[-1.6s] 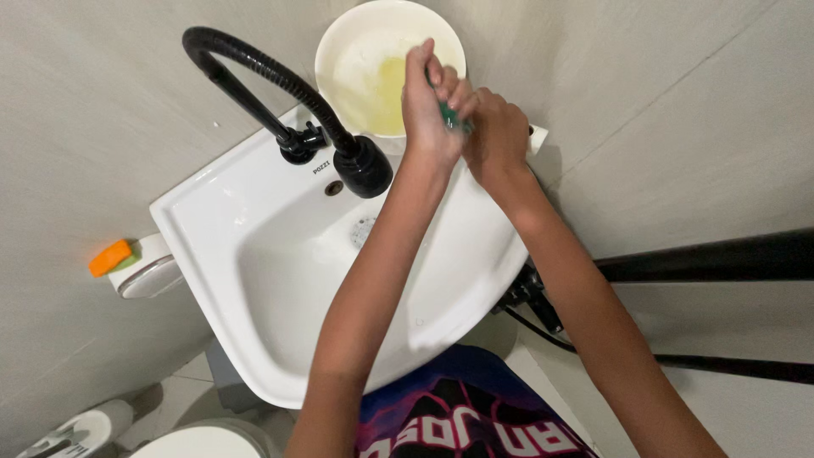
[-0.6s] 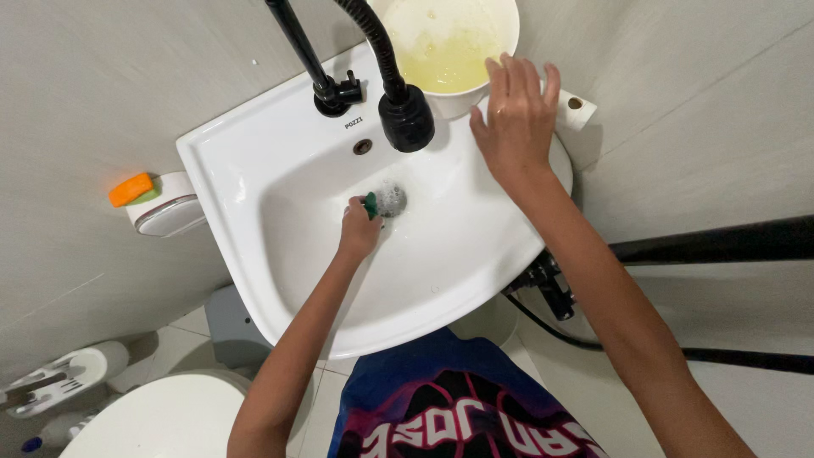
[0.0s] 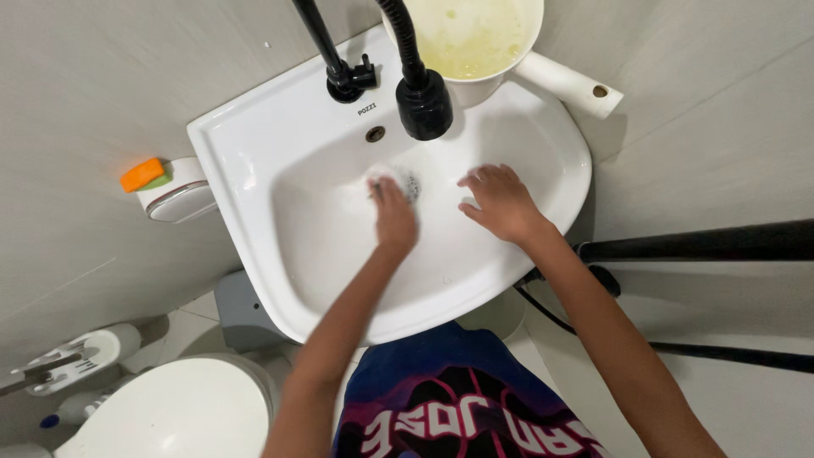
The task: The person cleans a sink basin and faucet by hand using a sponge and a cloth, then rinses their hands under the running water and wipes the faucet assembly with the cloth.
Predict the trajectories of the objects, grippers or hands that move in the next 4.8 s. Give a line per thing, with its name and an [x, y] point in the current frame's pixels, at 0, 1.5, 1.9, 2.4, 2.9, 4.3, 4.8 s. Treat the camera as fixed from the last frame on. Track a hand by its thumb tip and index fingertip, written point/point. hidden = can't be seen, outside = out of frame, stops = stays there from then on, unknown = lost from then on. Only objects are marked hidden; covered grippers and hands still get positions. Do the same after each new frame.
green scouring pad: [380, 190] [424, 172] [455, 186] [324, 210] [415, 223] [387, 183] [379, 185]
left hand: [404, 210]/[392, 191] [457, 199]/[443, 162] [447, 202]/[448, 162] [337, 250]/[323, 198] [428, 253]/[416, 218] [419, 217]/[391, 171] [411, 213]/[380, 175]
right hand: [462, 206]/[463, 184] [505, 200]/[495, 191] [502, 202]/[491, 190] [474, 226]/[468, 202] [443, 231]/[448, 187] stops

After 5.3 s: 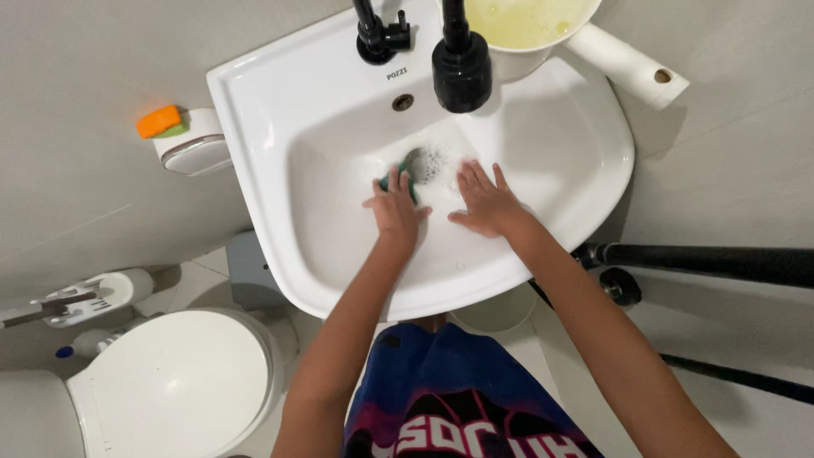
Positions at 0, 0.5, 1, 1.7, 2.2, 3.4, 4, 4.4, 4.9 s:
green scouring pad: [398, 181] [402, 190] [404, 178] [416, 150] [448, 155] [416, 193] [360, 174] [396, 217] [351, 192]
left hand: [430, 211]/[403, 171] [428, 215]/[405, 176] [433, 201]/[405, 169] [451, 179]/[427, 142] [469, 179]/[461, 171] [434, 217]/[422, 185] [380, 207]/[362, 169] [411, 237]/[397, 212] [358, 220]/[359, 205]

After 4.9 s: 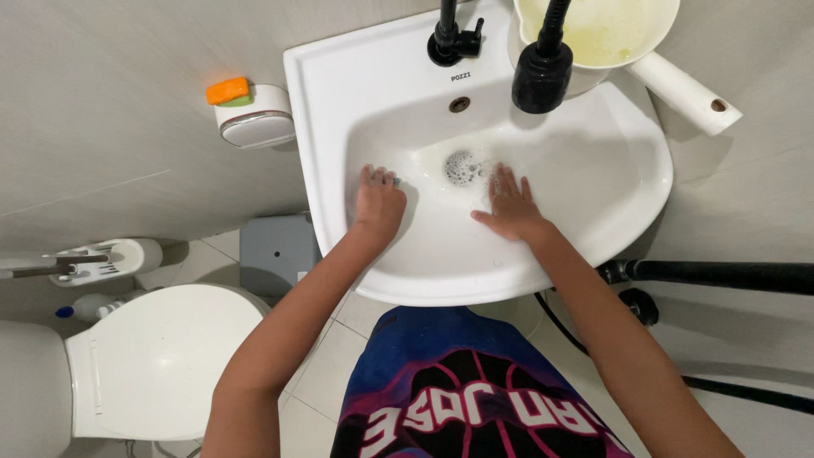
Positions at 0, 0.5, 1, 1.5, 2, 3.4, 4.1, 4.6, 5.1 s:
green scouring pad: [385, 181] [446, 201] [441, 205] [437, 208] [432, 212] [402, 182] [430, 105] [394, 110] [446, 77]
left hand: [389, 209]/[390, 194] [444, 213]/[444, 206] [396, 183]/[399, 184] [395, 176]/[397, 178] [430, 204]/[423, 208] [395, 191]/[393, 192] [425, 115]/[438, 112] [390, 116]/[399, 113] [444, 75]/[439, 68]
right hand: [475, 213]/[494, 173] [475, 213]/[495, 174] [475, 214]/[494, 173] [476, 215]/[496, 175] [478, 214]/[497, 174] [478, 213]/[494, 171] [481, 215]/[496, 174] [474, 178]/[479, 150] [468, 147]/[468, 96]

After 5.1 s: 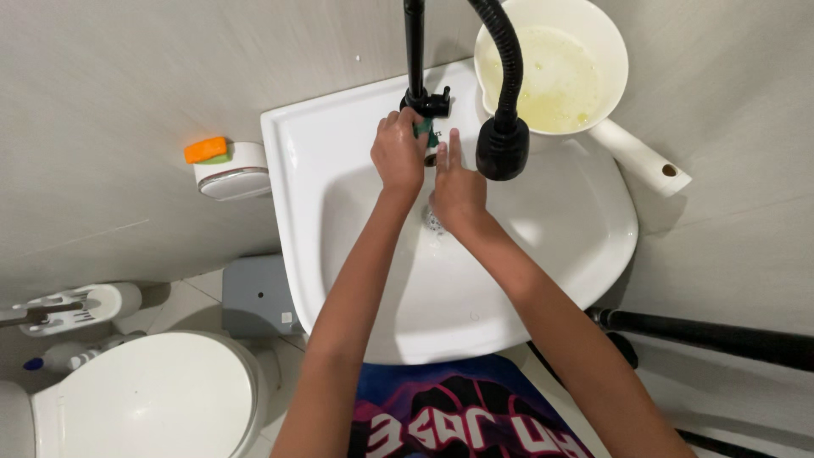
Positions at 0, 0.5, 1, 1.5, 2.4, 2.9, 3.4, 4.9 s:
green scouring pad: [424, 131] [429, 124] [433, 120] [431, 125] [425, 125] [425, 131] [433, 135] [436, 117]
left hand: [422, 130]/[417, 124] [431, 123]/[414, 121] [432, 119]/[416, 119] [428, 126]/[414, 126] [431, 121]/[409, 122] [430, 126]/[406, 125] [437, 137]/[419, 129] [438, 112]/[418, 106]
right hand: [448, 194]/[446, 145] [450, 192]/[444, 138] [449, 191]/[444, 135] [450, 187]/[446, 137] [450, 187]/[445, 135] [449, 189]/[444, 140] [453, 183]/[456, 154] [457, 178]/[446, 132]

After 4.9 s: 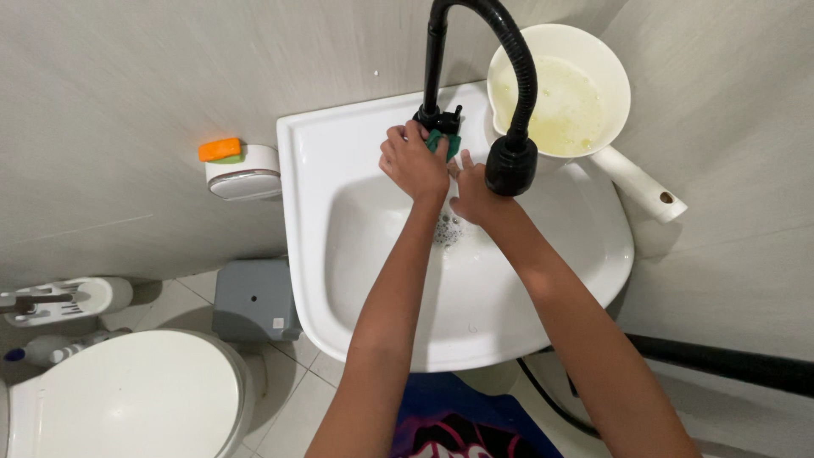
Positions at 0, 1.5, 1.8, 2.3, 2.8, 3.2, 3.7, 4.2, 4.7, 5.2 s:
green scouring pad: [443, 144] [376, 157] [389, 179] [420, 149] [404, 148] [423, 164] [411, 169] [405, 166] [455, 124] [450, 113]
left hand: [445, 138]/[426, 132] [368, 147]/[360, 147] [386, 171]/[379, 169] [399, 140]/[401, 141] [398, 135]/[391, 137] [428, 154]/[416, 155] [422, 161]/[413, 158] [402, 178]/[394, 153] [427, 114]/[431, 120] [450, 87]/[453, 118]
right hand: [459, 203]/[451, 158] [454, 198]/[458, 153] [450, 196]/[456, 154] [439, 209]/[446, 161] [431, 196]/[443, 170] [435, 194]/[448, 192] [424, 192]/[440, 167] [446, 153]/[469, 115] [453, 161]/[468, 130] [443, 149]/[469, 108]

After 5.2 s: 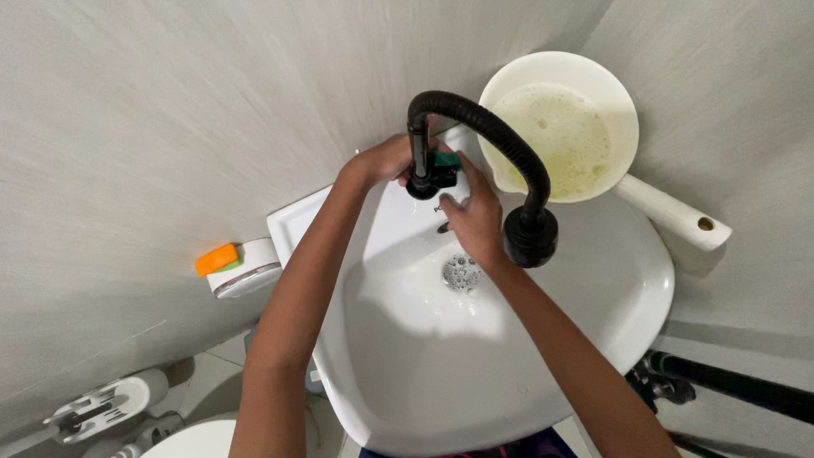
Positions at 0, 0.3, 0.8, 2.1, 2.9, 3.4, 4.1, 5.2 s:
green scouring pad: [444, 160] [442, 163] [436, 153] [421, 186] [331, 231] [364, 199] [330, 271] [326, 321]
left hand: [440, 138]/[448, 162] [418, 136]/[428, 161] [410, 123]/[423, 154] [420, 200]/[410, 194] [357, 253]/[326, 221] [395, 227]/[358, 182] [373, 292]/[319, 261] [357, 346]/[317, 309]
right hand: [443, 200]/[463, 154] [440, 203]/[453, 156] [431, 211]/[455, 153] [435, 226]/[474, 177] [390, 253]/[383, 223] [404, 262]/[389, 187] [399, 272]/[390, 185] [392, 305]/[367, 276]

